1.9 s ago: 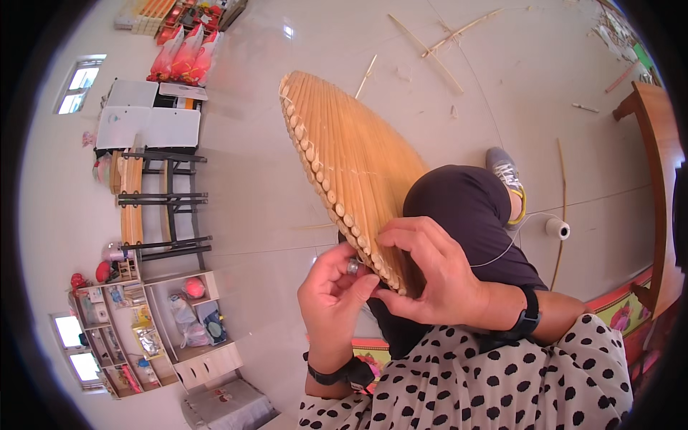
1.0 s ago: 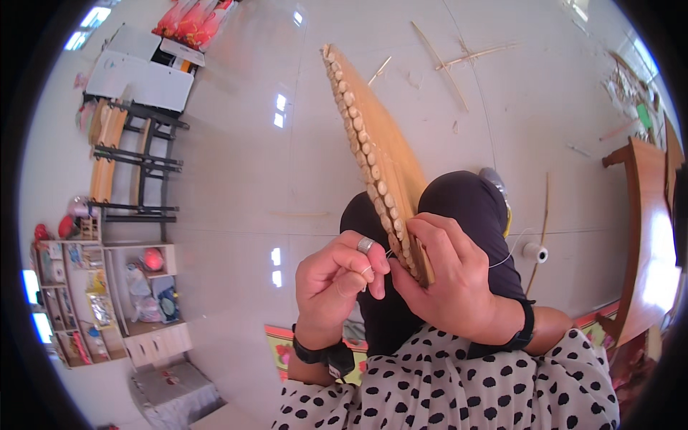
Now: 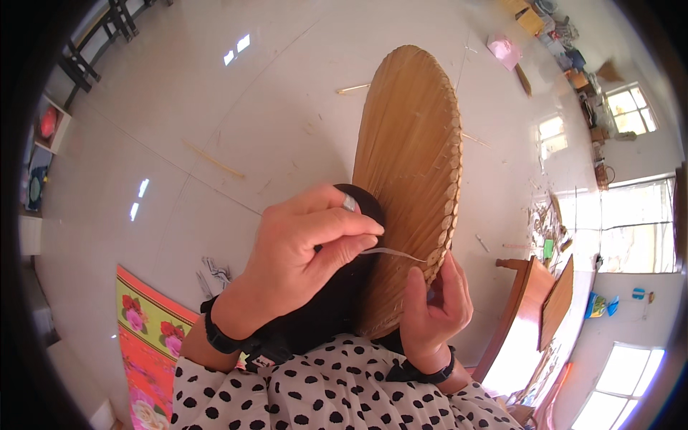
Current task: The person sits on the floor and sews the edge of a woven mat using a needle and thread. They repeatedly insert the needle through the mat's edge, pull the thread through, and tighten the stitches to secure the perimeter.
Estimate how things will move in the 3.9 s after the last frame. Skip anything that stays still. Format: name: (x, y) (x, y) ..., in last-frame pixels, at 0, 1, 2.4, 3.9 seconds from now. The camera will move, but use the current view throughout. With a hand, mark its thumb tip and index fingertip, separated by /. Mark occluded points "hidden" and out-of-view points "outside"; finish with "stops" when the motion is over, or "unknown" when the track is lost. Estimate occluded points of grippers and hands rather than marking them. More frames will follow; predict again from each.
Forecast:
sewing needle: (378, 235) (419, 252) (423, 251) (381, 247)
white thread: (396, 253) (413, 265) (421, 263) (370, 260)
left hand: (364, 237)/(368, 228) (387, 265)/(408, 248) (391, 267)/(408, 250) (366, 243)/(381, 237)
right hand: (409, 270)/(440, 247) (416, 273)/(443, 245) (417, 272)/(445, 246) (374, 274)/(412, 243)

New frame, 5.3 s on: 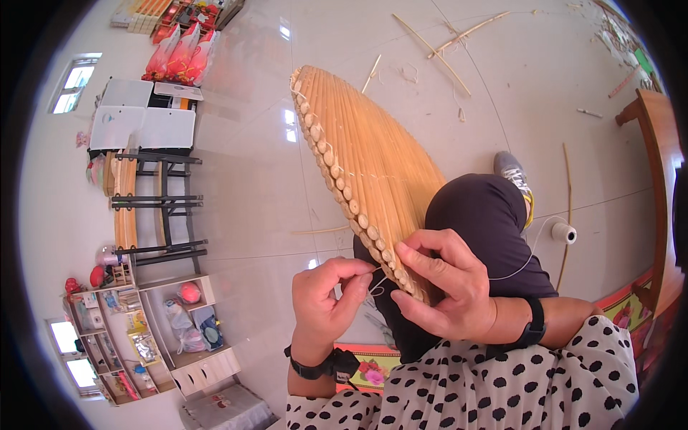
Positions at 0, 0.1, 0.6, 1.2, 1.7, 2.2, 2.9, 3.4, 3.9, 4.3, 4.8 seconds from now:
sewing needle: (376, 270) (375, 270) (380, 268) (377, 268) (378, 266) (379, 265) (383, 264) (395, 260) (397, 260) (394, 261) (398, 255)
white thread: (377, 286) (377, 285) (380, 284) (378, 284) (378, 286) (380, 285) (377, 282) (402, 271) stops
left hand: (366, 273)/(366, 267) (365, 272)/(364, 267) (369, 268)/(368, 268) (364, 270)/(365, 267) (365, 268)/(366, 263) (365, 270)/(365, 266) (352, 283)/(347, 263) (386, 268)/(380, 261) (389, 266)/(390, 257) (383, 267)/(385, 259) (391, 261)/(392, 255)
right hand: (400, 293)/(397, 245) (399, 295)/(396, 245) (399, 295)/(397, 245) (399, 295)/(397, 245) (400, 295)/(398, 245) (400, 291)/(399, 244) (409, 290)/(407, 242) (418, 284)/(416, 235) (419, 283)/(414, 236) (419, 285)/(413, 236) (422, 277)/(418, 232)

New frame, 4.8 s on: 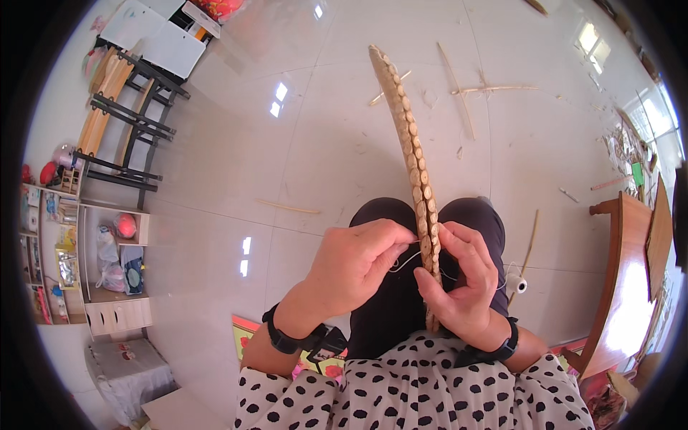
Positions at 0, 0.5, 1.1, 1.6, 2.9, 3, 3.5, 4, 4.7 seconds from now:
round woven stalk mat: (415, 172) (416, 175) (413, 207) stops
sewing needle: (416, 240) (363, 238) (412, 293) (426, 315) (424, 302) (428, 298) (427, 295) (406, 295) (421, 305)
white thread: (405, 261) (388, 260) (414, 261) (423, 306) (406, 264) (406, 261) (405, 260) (418, 288) (422, 299)
left hand: (402, 245)/(406, 240) (350, 241)/(351, 239) (395, 291)/(404, 290) (408, 314)/(414, 309) (427, 299)/(425, 292) (425, 296)/(423, 291) (421, 295)/(420, 291) (403, 292)/(401, 286) (414, 305)/(413, 300)
right hand: (419, 270)/(437, 226) (426, 264)/(446, 227) (416, 293)/(422, 286) (431, 313)/(435, 308) (443, 284)/(442, 290) (442, 283)/(441, 289) (436, 283)/(436, 288) (437, 288)/(436, 286) (429, 301)/(429, 298)

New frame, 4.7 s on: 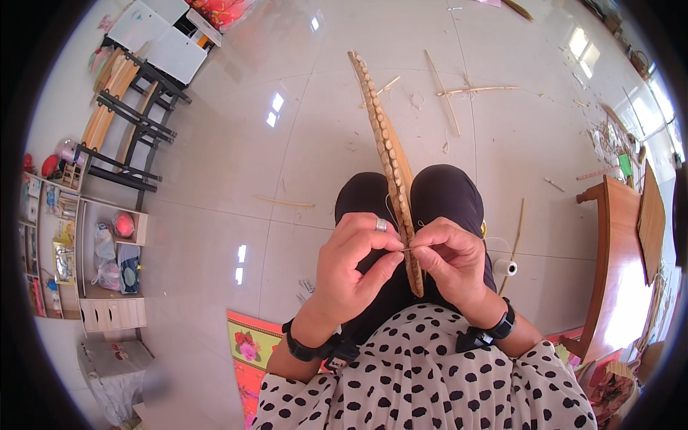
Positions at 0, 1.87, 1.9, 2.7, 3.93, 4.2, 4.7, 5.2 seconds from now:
white thread: (406, 248) (386, 216) (387, 216) (387, 214) (389, 211) (387, 211) (385, 213) (391, 213)
left hand: (399, 255)/(397, 245) (400, 252)/(391, 251) (400, 251)/(391, 251) (400, 248)/(395, 253) (396, 241)/(403, 244) (399, 248)/(398, 251) (399, 250)/(394, 259) (408, 252)/(402, 260)
right hand: (413, 252)/(412, 248) (408, 247)/(411, 251) (408, 247)/(412, 251) (410, 246)/(415, 249) (415, 238)/(414, 241) (413, 241)/(411, 241) stops

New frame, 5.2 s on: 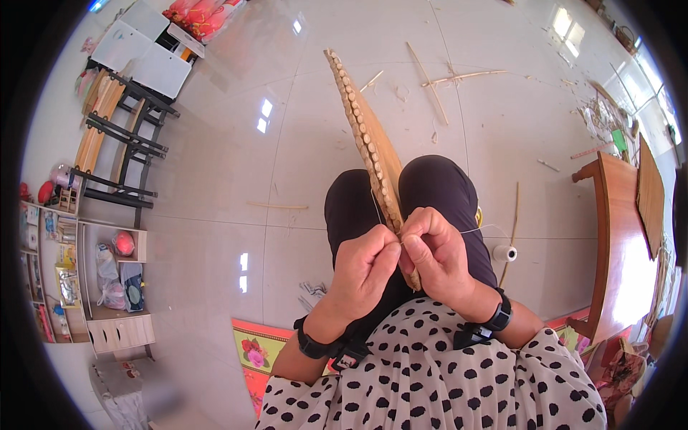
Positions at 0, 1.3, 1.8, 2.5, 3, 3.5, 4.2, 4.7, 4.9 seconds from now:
left hand: (397, 246)/(393, 255) (392, 253)/(391, 271) (387, 254)/(386, 270) (393, 250)/(392, 269) (391, 252)/(390, 269) (391, 252)/(392, 270) (387, 254)/(388, 273) (389, 253)/(392, 268) (389, 252)/(393, 268)

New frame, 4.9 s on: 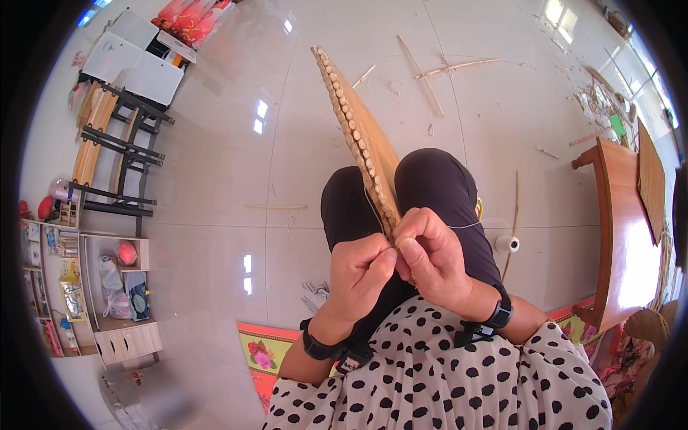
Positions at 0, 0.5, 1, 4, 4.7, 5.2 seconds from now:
round woven stalk mat: (369, 156) (369, 156) (369, 156) (393, 132) (390, 131) (358, 139)
sewing needle: (394, 247) (395, 247) (393, 251) hidden hidden (167, 226)
white thread: (374, 213) (374, 213) (374, 216) hidden hidden (295, 205)
right hand: (401, 241)/(402, 245) (401, 240)/(400, 244) (399, 244)/(395, 246) (350, 252)/(359, 203) (351, 250)/(359, 203) (379, 238)/(387, 197)

